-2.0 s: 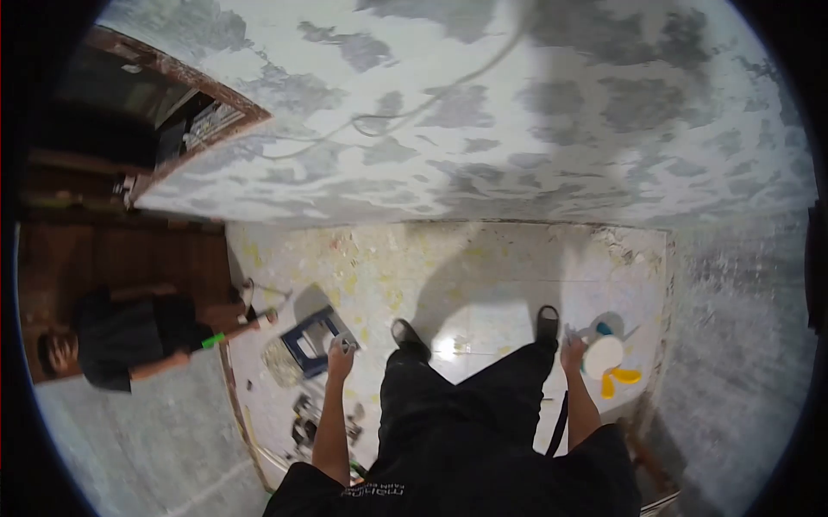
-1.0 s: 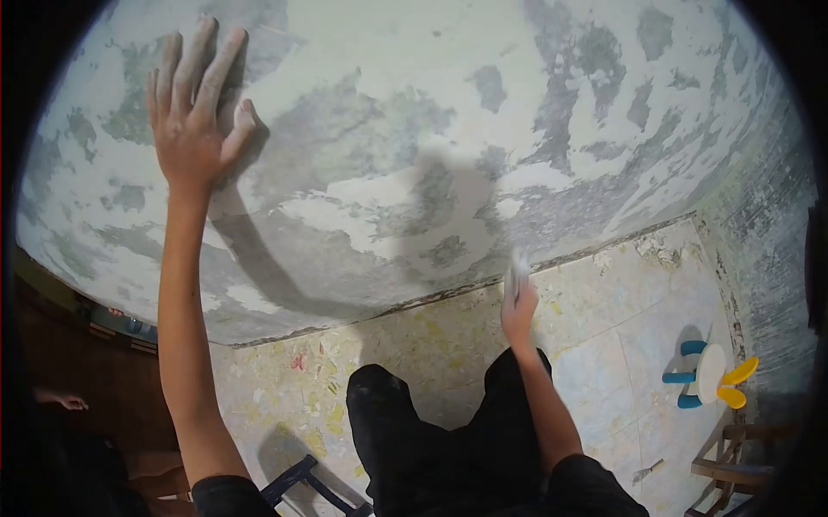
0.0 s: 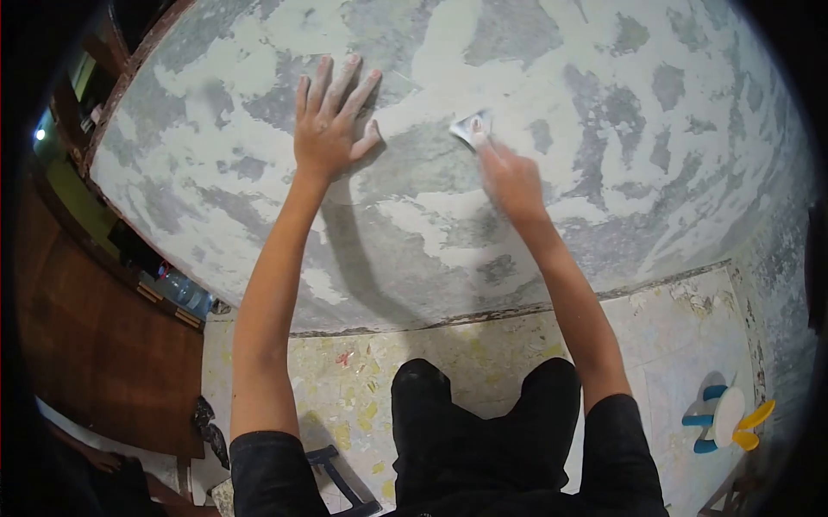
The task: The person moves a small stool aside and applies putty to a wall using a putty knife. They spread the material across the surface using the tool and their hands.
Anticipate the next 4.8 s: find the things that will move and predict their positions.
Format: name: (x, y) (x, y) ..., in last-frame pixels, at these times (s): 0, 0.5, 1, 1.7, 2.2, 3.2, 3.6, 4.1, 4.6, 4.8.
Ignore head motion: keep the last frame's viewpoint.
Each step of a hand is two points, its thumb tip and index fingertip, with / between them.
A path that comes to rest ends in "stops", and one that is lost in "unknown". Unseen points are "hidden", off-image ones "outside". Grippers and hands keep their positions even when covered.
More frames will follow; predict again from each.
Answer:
metal putty knife: (475, 133) (542, 115) (544, 94) (473, 63) (457, 77) (444, 67) (459, 55) (454, 59) (465, 60) (435, 77)
right hand: (500, 149)/(492, 141) (523, 136)/(525, 134) (507, 118)/(505, 111) (483, 91)/(471, 72) (467, 104)/(455, 89) (450, 94)/(438, 78) (464, 95)/(445, 77) (462, 94)/(454, 81) (479, 81)/(469, 60) (463, 99)/(434, 82)

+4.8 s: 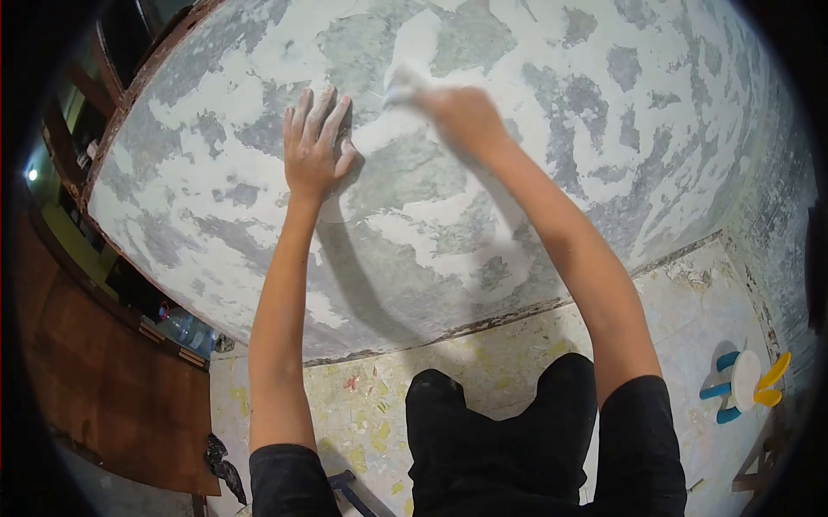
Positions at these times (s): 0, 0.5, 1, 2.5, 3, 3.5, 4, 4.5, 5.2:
metal putty knife: (405, 92) (405, 100) (415, 110) (501, 349) (490, 373) (484, 351) (508, 332) (617, 239) (565, 183)
left hand: (343, 139)/(349, 100) (341, 139)/(347, 98) (338, 136)/(348, 99) (381, 147)/(368, 103) (445, 373)/(450, 356) (389, 226)/(417, 201) (473, 70)/(516, 49) (467, 78)/(503, 53) (458, 75)/(485, 51)
right hand: (432, 108)/(405, 96) (435, 89)/(415, 88) (449, 112)/(421, 117) (501, 355)/(499, 351) (489, 374)/(496, 376) (486, 355)/(490, 353) (507, 338)/(510, 344) (615, 240)/(609, 250) (563, 195)/(566, 183)

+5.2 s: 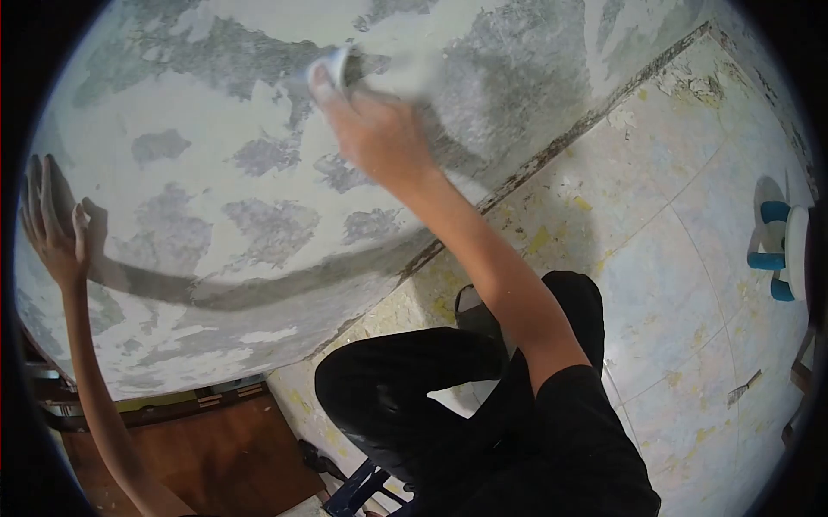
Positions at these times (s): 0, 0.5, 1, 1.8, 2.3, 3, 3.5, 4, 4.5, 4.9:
metal putty knife: (334, 74) (361, 68) (387, 63) (468, 28) (444, 29) (408, 34) (319, 44) (562, 156) (695, 452) (701, 130)
left hand: (70, 196)/(50, 162) (78, 191)/(58, 156) (79, 193)/(60, 154) (75, 200)/(58, 169) (75, 197)/(58, 166) (78, 204)/(62, 165) (77, 198)/(57, 153) (167, 84)/(113, 31) (419, 164)/(449, 93) (237, 108)/(224, 52)
right hand: (346, 95)/(337, 70) (381, 80)/(376, 79) (407, 73)/(403, 48) (434, 54)/(432, 73) (473, 34)/(469, 36) (382, 68)/(374, 67) (321, 70)/(309, 41) (561, 162)/(556, 129) (698, 444)/(705, 436) (697, 151)/(698, 140)

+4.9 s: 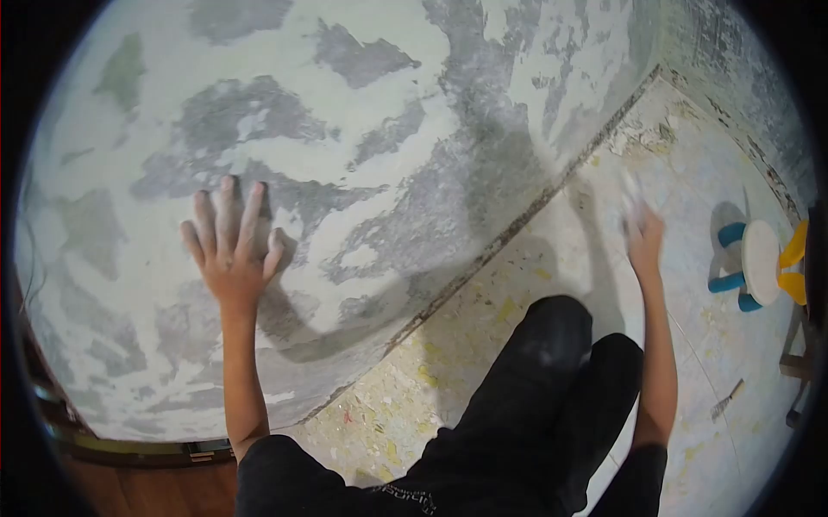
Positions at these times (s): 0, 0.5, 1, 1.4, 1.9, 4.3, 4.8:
metal putty knife: (631, 196) (630, 151) (622, 96) (575, 158) (488, 240) hidden (481, 217)
left hand: (267, 227)/(257, 187) (284, 220)/(260, 183) (287, 203)/(260, 162) (344, 83)/(320, 28) (334, 94)/(329, 45) unknown
right hand: (627, 216)/(630, 205) (651, 59)/(642, 60) (620, 96)/(616, 107) (573, 162)/(576, 178) (490, 242)/(487, 244) unknown

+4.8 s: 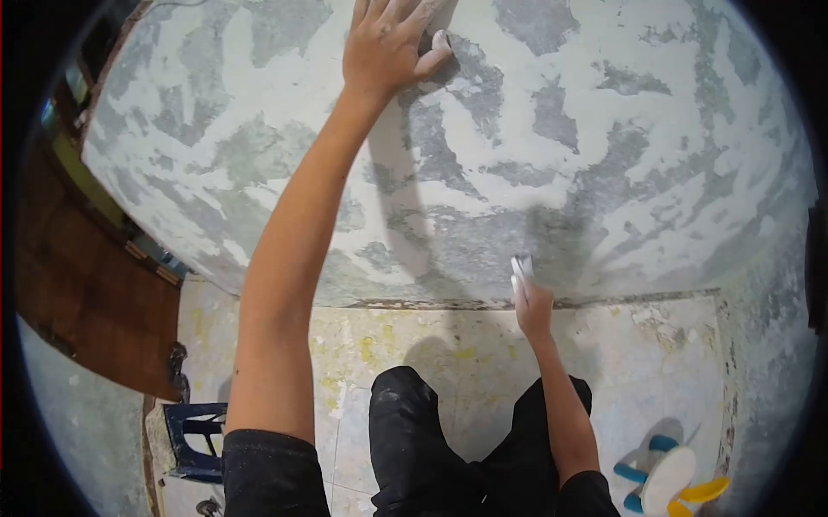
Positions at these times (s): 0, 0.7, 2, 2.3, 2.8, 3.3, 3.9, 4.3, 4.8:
metal putty knife: (521, 274) (600, 148) (638, 102) (631, 104) (624, 105) (622, 106) (582, 132) (625, 118) (598, 107)
left hand: (443, 38)/outside (418, 70)/(423, 8) (410, 51)/(433, 12) (413, 52)/(438, 13) (410, 63)/(414, 9) (417, 54)/(442, 13) (406, 58)/(431, 13) stops
right hand: (518, 279)/(518, 271) (589, 150)/(588, 155) (630, 111)/(634, 109) (624, 111)/(629, 108) (613, 110)/(616, 112) (611, 116)/(615, 108) (585, 147)/(584, 137) (606, 127)/(606, 130) (580, 117)/(576, 127)

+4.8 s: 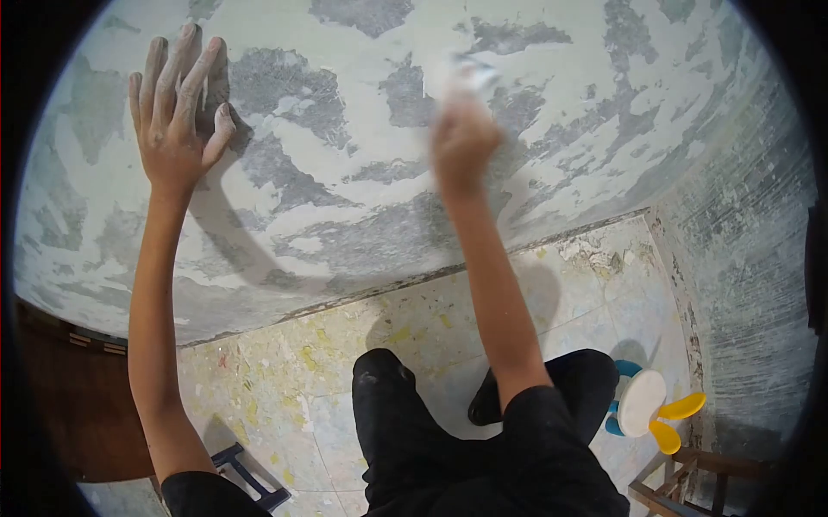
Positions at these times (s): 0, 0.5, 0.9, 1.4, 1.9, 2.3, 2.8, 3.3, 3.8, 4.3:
metal putty knife: (471, 78) (414, 80) (426, 75) (437, 79) (450, 53) (457, 48) (629, 235) (614, 454) (600, 369) (527, 116)
left hand: (215, 98)/(221, 43) (224, 95)/(225, 46) (224, 95)/(225, 46) (223, 95)/(224, 44) (224, 96)/(220, 48) (223, 98)/(224, 47) (427, 120)/(447, 73) (414, 21)/outside (370, 117)/(403, 64) unknown
right hand: (447, 96)/(444, 109) (434, 99)/(430, 109) (435, 94)/(430, 95) (418, 93)/(412, 91) (423, 77)/(417, 79) (404, 77)/(406, 96) (623, 248)/(621, 228) (614, 447)/(608, 446) (600, 362)/(597, 358) (508, 134)/(507, 120)

